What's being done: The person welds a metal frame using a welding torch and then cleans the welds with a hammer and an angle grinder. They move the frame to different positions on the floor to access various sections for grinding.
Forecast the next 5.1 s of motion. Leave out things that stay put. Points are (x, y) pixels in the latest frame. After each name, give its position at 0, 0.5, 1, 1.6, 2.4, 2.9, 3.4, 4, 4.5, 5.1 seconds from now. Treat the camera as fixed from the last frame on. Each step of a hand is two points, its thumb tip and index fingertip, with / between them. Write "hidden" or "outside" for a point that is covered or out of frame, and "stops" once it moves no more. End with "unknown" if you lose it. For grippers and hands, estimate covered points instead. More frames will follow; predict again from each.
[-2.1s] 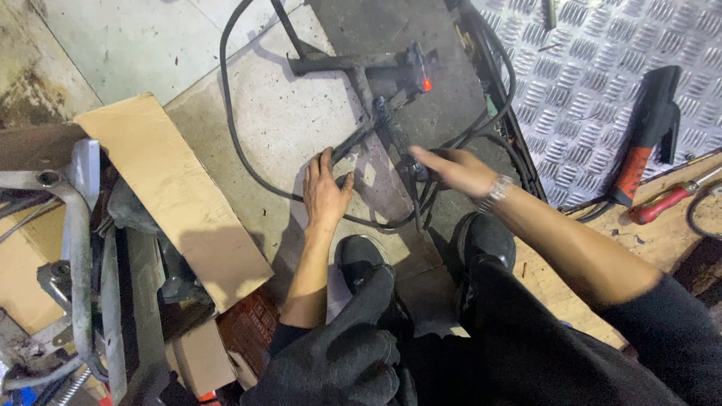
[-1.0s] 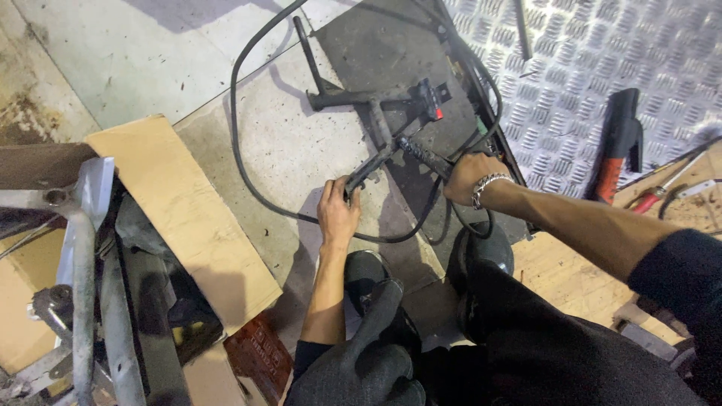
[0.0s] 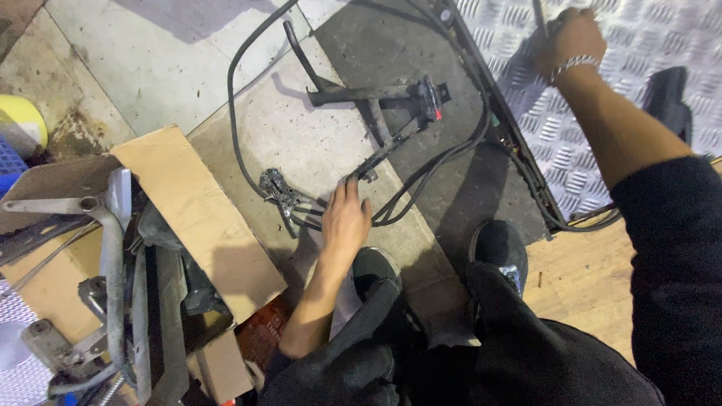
metal motorcycle stand frame: (376, 116) (378, 109) (384, 107) (390, 98) (390, 101) (389, 103) (390, 104) (391, 106) (386, 108) (382, 108)
steel chisel rod: (540, 20) (599, 12) (570, 34) (523, 71) (469, 79) (482, 83) (470, 76) (499, 90) (486, 84) (486, 87)
left hand: (368, 199)/(353, 177) (363, 175)/(344, 168) (359, 166)/(361, 189) (390, 180)/(368, 179) (394, 191)/(374, 191) (393, 191)/(373, 190) (394, 194)/(374, 192) (395, 194)/(375, 191) (385, 194)/(369, 189) (387, 192)/(370, 189)
right hand: (540, 39)/(558, 27) (604, 19)/(614, 32) outside (518, 95)/(522, 91) (456, 93)/(464, 102) (472, 88)/(465, 94) (453, 86)/(448, 90) (480, 89)/(467, 95) (467, 90)/(464, 98) (462, 89)/(452, 94)

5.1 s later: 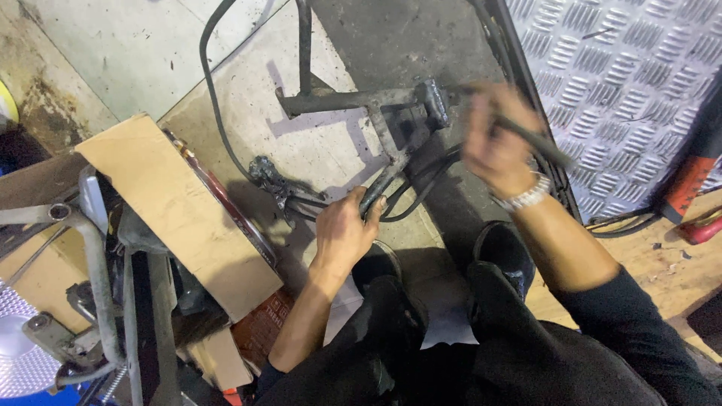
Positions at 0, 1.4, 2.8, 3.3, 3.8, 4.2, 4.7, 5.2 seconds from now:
metal motorcycle stand frame: (379, 124) (382, 121) (379, 117) (372, 124) (371, 137) stops
steel chisel rod: (513, 126) (505, 141) (522, 146) (512, 134) (522, 123) (548, 162) (491, 127) (519, 127)
right hand: (481, 100)/(468, 101) (482, 112)/(478, 119) (499, 112)/(479, 110) (500, 144)/(496, 124) (501, 112)/(500, 110) (536, 146)/(542, 142) (468, 111)/(466, 112) (490, 104)/(477, 93)

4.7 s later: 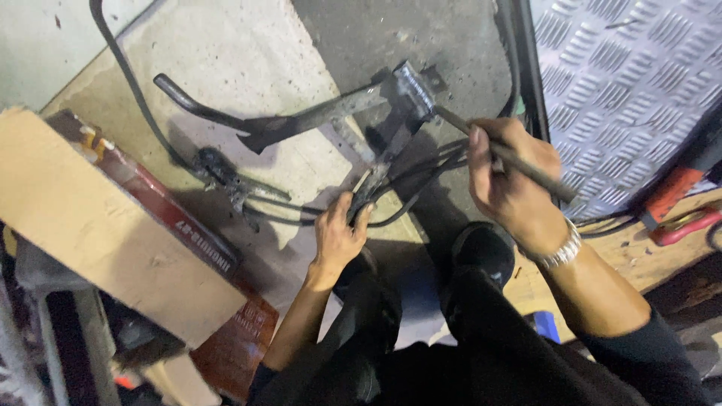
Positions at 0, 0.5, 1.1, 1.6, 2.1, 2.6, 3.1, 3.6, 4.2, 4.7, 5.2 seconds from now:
metal motorcycle stand frame: (350, 131) (349, 131) (353, 121) (345, 115) (332, 133) (394, 257) (413, 268) (408, 259) (354, 155) (364, 135) (363, 144)
steel chisel rod: (504, 155) (553, 180) (531, 188) (473, 136) (607, 133) (535, 187) (531, 186) (519, 172) (521, 195) (525, 146) (508, 208)
left hand: (370, 208)/(352, 195) (368, 207)/(355, 200) (366, 208)/(352, 192) (366, 202)/(351, 184) (334, 232)/(313, 215) (375, 328)/(367, 316) (383, 359)/(376, 331) (379, 361)/(374, 327) (357, 244)/(337, 230) (368, 238)/(360, 202) (360, 253)/(366, 208)
right hand: (477, 133)/(473, 130) (518, 145)/(498, 122) (503, 168)/(483, 127) (433, 109)/(428, 96) (560, 154)/(573, 191) (524, 216)/(529, 231) (533, 246)/(548, 255) (522, 236)/(519, 226) (531, 228)/(530, 200) (512, 143)/(512, 137) (488, 196)/(482, 177)

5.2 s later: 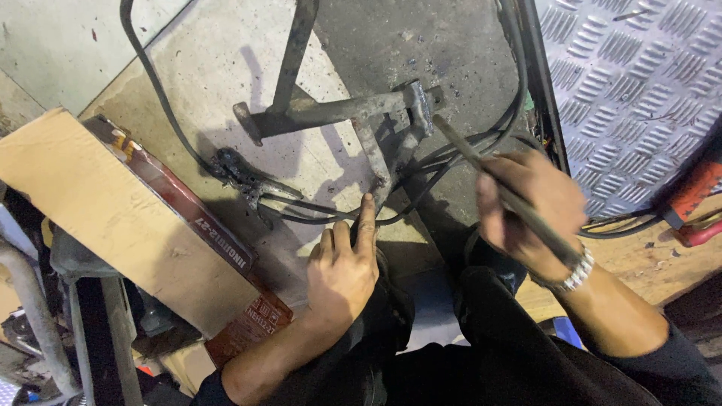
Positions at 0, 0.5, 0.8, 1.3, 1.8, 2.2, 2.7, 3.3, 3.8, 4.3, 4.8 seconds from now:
metal motorcycle stand frame: (364, 135) (361, 137) (360, 137) (361, 134) (362, 135) (358, 134) (355, 137) (345, 135) (345, 152) (360, 237) (363, 247)
steel chisel rod: (504, 192) (510, 166) (511, 165) (480, 158) (505, 167) (479, 135) (533, 141) (559, 165) (580, 270) outside outside
left hand: (362, 242)/(367, 197) (369, 229)/(365, 197) (369, 230)/(365, 197) (365, 232)/(362, 197) (369, 230)/(361, 196) (369, 229)/(364, 196) (368, 227)/(362, 194) (357, 227)/(343, 206) (380, 236)/(369, 239) (405, 309)/(383, 301) (406, 313)/(381, 305)
right hand: (483, 179)/(479, 163) (484, 154)/(487, 139) (489, 148)/(492, 144) (462, 143)/(458, 143) (480, 182)/(480, 156) (452, 114)/(459, 120) (493, 99)/(485, 103) (503, 134)/(492, 134) (531, 237)/(536, 237) outside/(621, 370) outside/(625, 375)

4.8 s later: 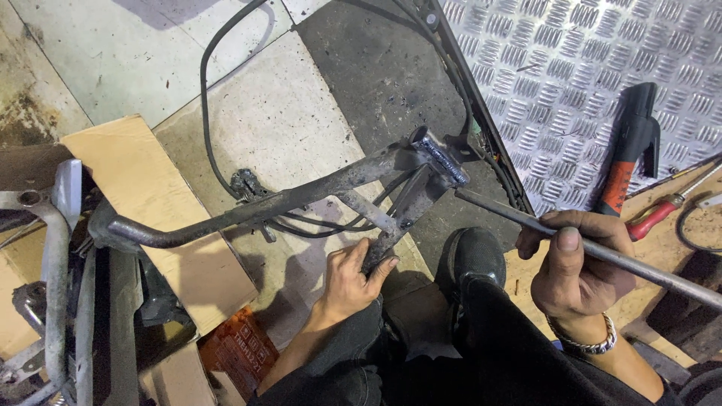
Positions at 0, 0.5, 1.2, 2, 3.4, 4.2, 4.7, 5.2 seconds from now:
metal motorcycle stand frame: (359, 203) (363, 196) (348, 163) (460, 158) (439, 124) outside outside (708, 371)
steel chisel rod: (587, 246) (590, 242) (536, 220) (502, 206) stops
wooden-handled hammer: (654, 350) (654, 350) (654, 350) (647, 389) (631, 301) outside outside outside
left hand: (396, 260)/(374, 261) (395, 259)/(376, 245) (381, 226)/(369, 232) (445, 226)/(425, 224) (418, 199)/(397, 190) (682, 372)/(657, 334) (699, 405)/(665, 375) (671, 397)/(638, 362)
right hand: (570, 230)/(554, 225) (567, 216)/(552, 208) (486, 168)/(482, 177) (618, 373)/(651, 398) (575, 315)/(581, 291) outside outside outside

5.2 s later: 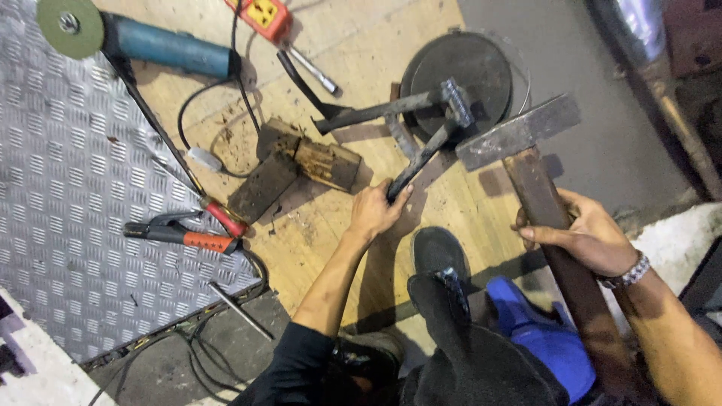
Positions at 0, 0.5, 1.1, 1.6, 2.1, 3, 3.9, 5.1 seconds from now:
metal motorcycle stand frame: (397, 129) (399, 132) (379, 146) (380, 133) (376, 135) (370, 135) (263, 228) (172, 347)
wooden-handled hammer: (539, 197) (516, 180) (536, 207) (502, 168) (475, 159) (474, 170) (480, 120) (418, 179)
long dark wooden block: (263, 187) (263, 187) (263, 187) (263, 187) (263, 187) (263, 187) (263, 187) (349, 167)
left hand: (409, 192)/(393, 191) (408, 195)/(393, 202) (398, 206)/(375, 229) (400, 215)/(373, 229) (398, 210)/(373, 223) (387, 216)/(363, 229) (278, 306)/(263, 322) (215, 354)/(237, 349)
right hand: (524, 238)/(524, 213) (498, 193)/(517, 171) (511, 235)/(516, 215) (482, 182)/(501, 157) (467, 180)/(482, 155) (459, 189)/(474, 169) (480, 146)/(503, 111) (356, 214)/(352, 162)

